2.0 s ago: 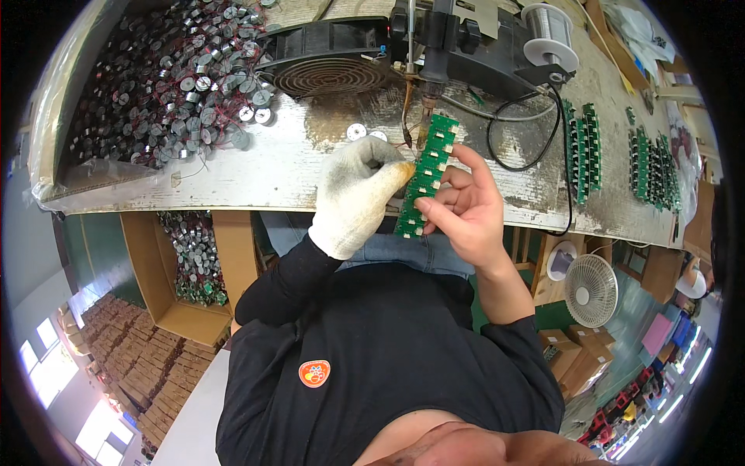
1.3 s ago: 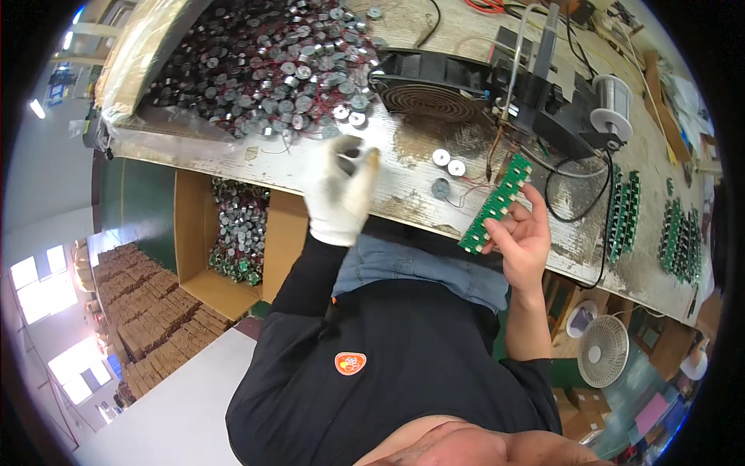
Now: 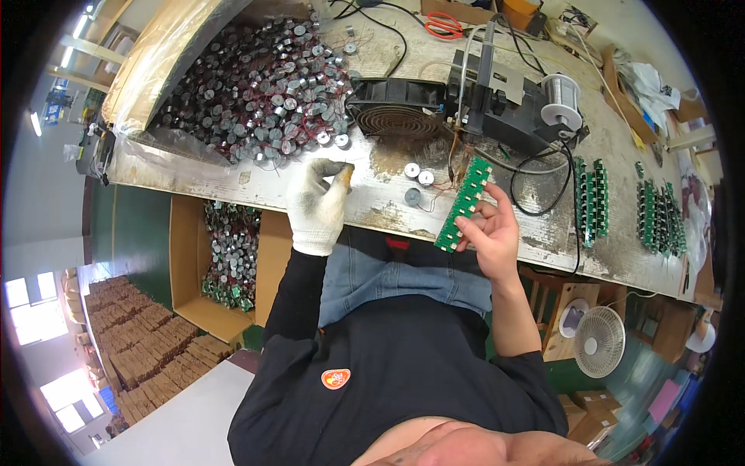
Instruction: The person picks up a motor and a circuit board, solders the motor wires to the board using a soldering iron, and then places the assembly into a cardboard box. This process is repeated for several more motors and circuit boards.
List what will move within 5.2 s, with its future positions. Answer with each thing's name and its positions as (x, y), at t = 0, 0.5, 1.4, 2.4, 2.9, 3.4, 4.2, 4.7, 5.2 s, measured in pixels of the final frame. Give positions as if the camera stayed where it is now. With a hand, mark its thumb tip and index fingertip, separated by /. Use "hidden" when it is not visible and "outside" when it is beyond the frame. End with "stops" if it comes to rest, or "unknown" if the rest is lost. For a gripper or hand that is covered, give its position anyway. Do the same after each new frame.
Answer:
green circuit board strip: (464, 205) (464, 205) (466, 197) (465, 200) (467, 198) (471, 200) (472, 196) (468, 192) (467, 190)
small silver motor with wires: (342, 141) (342, 141) (342, 141) (342, 141) (342, 141) (342, 141) (335, 169) hidden hidden
left hand: (347, 173)/(336, 166) (415, 196)/(413, 196) (436, 204)/(433, 205) (435, 199)/(432, 201) (437, 199)/(433, 202) (436, 217)/(423, 192) (344, 174)/(337, 169) (381, 187)/(379, 177) (425, 209)/(426, 202)

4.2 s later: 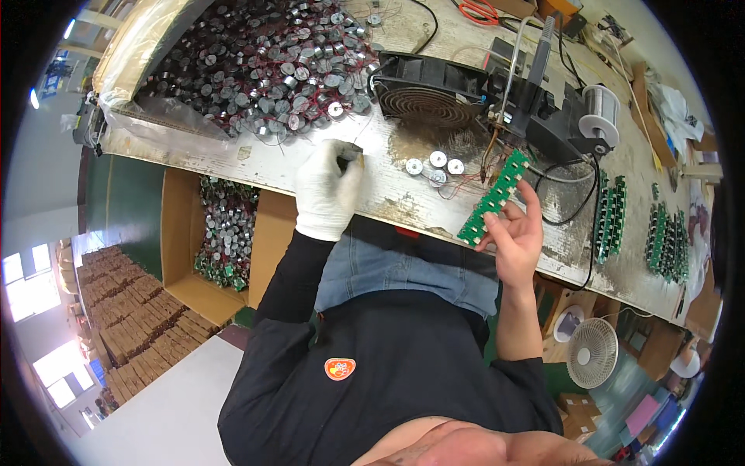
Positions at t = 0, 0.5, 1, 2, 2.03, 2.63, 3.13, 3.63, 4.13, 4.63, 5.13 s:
small silver motor with wires: (335, 110) (335, 110) (335, 110) (335, 110) (335, 110) (335, 110) (335, 110) (335, 110) (335, 110) (335, 110) (310, 117)
left hand: (358, 158)/(352, 152) (401, 179)/(399, 166) (445, 207)/(446, 199) (467, 205)/(460, 201) (467, 205)/(460, 201) (466, 208)/(460, 204) (467, 204)/(460, 203) (467, 201)/(460, 199) (466, 208)/(461, 203) (452, 195)/(449, 185) (357, 129)/(335, 106)
right hand: (490, 217)/(514, 180) (478, 226)/(508, 177) (478, 227)/(504, 179) (482, 225)/(511, 178) (482, 225)/(512, 177) (480, 227)/(510, 180) (480, 228)/(510, 181) (481, 228)/(512, 180) (479, 229)/(510, 183) (481, 225)/(512, 181) (487, 219)/(514, 180)

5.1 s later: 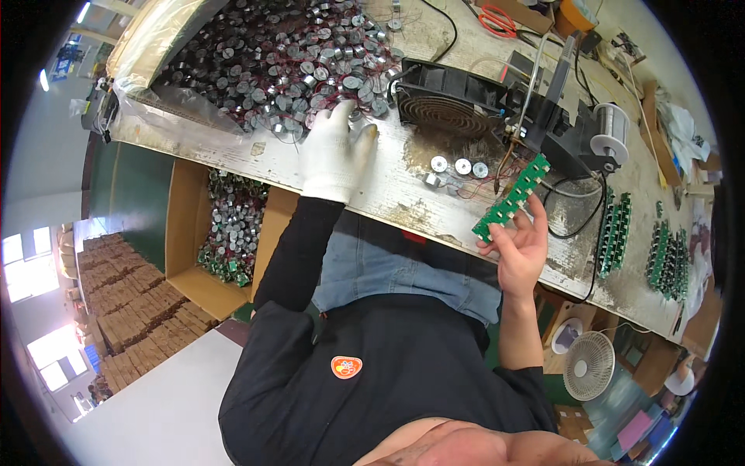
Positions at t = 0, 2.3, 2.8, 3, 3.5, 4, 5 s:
small silver motor with wires: (462, 167) (462, 167) (462, 167) (462, 167) (465, 159) (475, 148) (474, 149)
small silver motor with wires: (439, 164) (439, 164) (439, 164) (439, 164) (451, 163) stops
left hand: (372, 131)/(351, 108) (403, 176)/(399, 161) (464, 211)/(459, 207) (470, 211)/(464, 209) stops

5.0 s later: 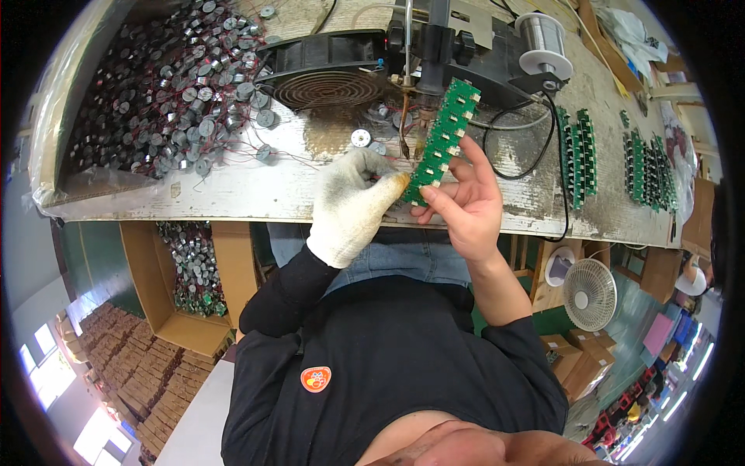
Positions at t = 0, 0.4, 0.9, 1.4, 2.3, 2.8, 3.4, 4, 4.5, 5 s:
green circuit board strip: (443, 142) (446, 142) (447, 141) (441, 139) (450, 129) (455, 122) (454, 128) (456, 127) (452, 135) (491, 228)
left hand: (397, 176)/(390, 176) (355, 209)/(341, 194) (301, 172)/(307, 155) (347, 188)/(347, 179) (394, 177)/(392, 180) (393, 169)/(393, 171) (391, 178)/(387, 177) (398, 176)/(393, 180) (396, 183)/(393, 185) (449, 233)/(466, 215)
right hand: (430, 192)/(456, 133) (434, 189)/(457, 134) (434, 186)/(458, 132) (431, 189)/(454, 130) (438, 181)/(465, 122) (439, 173)/(470, 114) (437, 179)/(467, 120) (438, 180)/(469, 120) (435, 187)/(465, 127) (470, 274)/(504, 207)

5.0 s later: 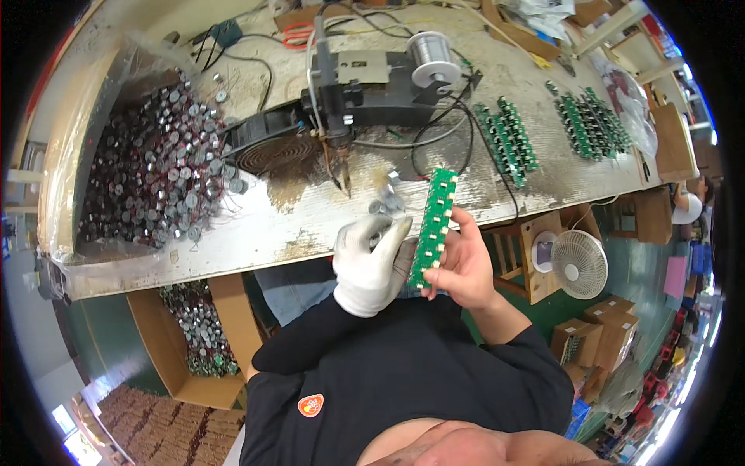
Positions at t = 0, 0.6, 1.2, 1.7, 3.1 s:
green circuit board strip: (434, 228) (448, 181) (423, 151) (431, 144) (458, 158)
left hand: (401, 244)/(404, 223) (471, 195)/(462, 170) (446, 159)/(454, 149) (444, 155)/(451, 144) (462, 175)/(456, 158)
right hand: (428, 272)/(442, 208) (506, 169)/(500, 169) (477, 138)/(467, 142) (474, 132)/(461, 132) (475, 156)/(480, 137)

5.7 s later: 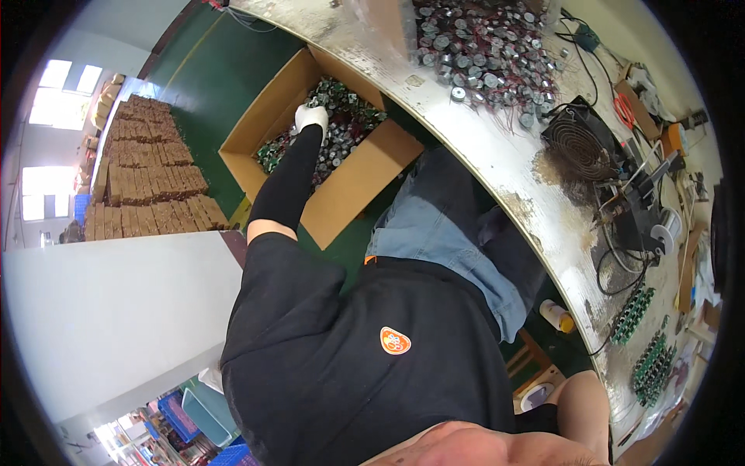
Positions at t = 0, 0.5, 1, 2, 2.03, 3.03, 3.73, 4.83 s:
green circuit board strip: (638, 312) (638, 312) (638, 312) (638, 315) (638, 313) (586, 280) (565, 261) (567, 258)
small silver motor with wires: (459, 94) (459, 94) (459, 94) (437, 108) (437, 114) hidden hidden hidden
left hand: (320, 111)/(317, 108) (345, 115)/(332, 111) (402, 109)/(391, 92) (454, 100)/(459, 100) (458, 102)/(462, 102) (533, 174)/(530, 170) (557, 228)/(551, 229) (567, 229)/(560, 234)

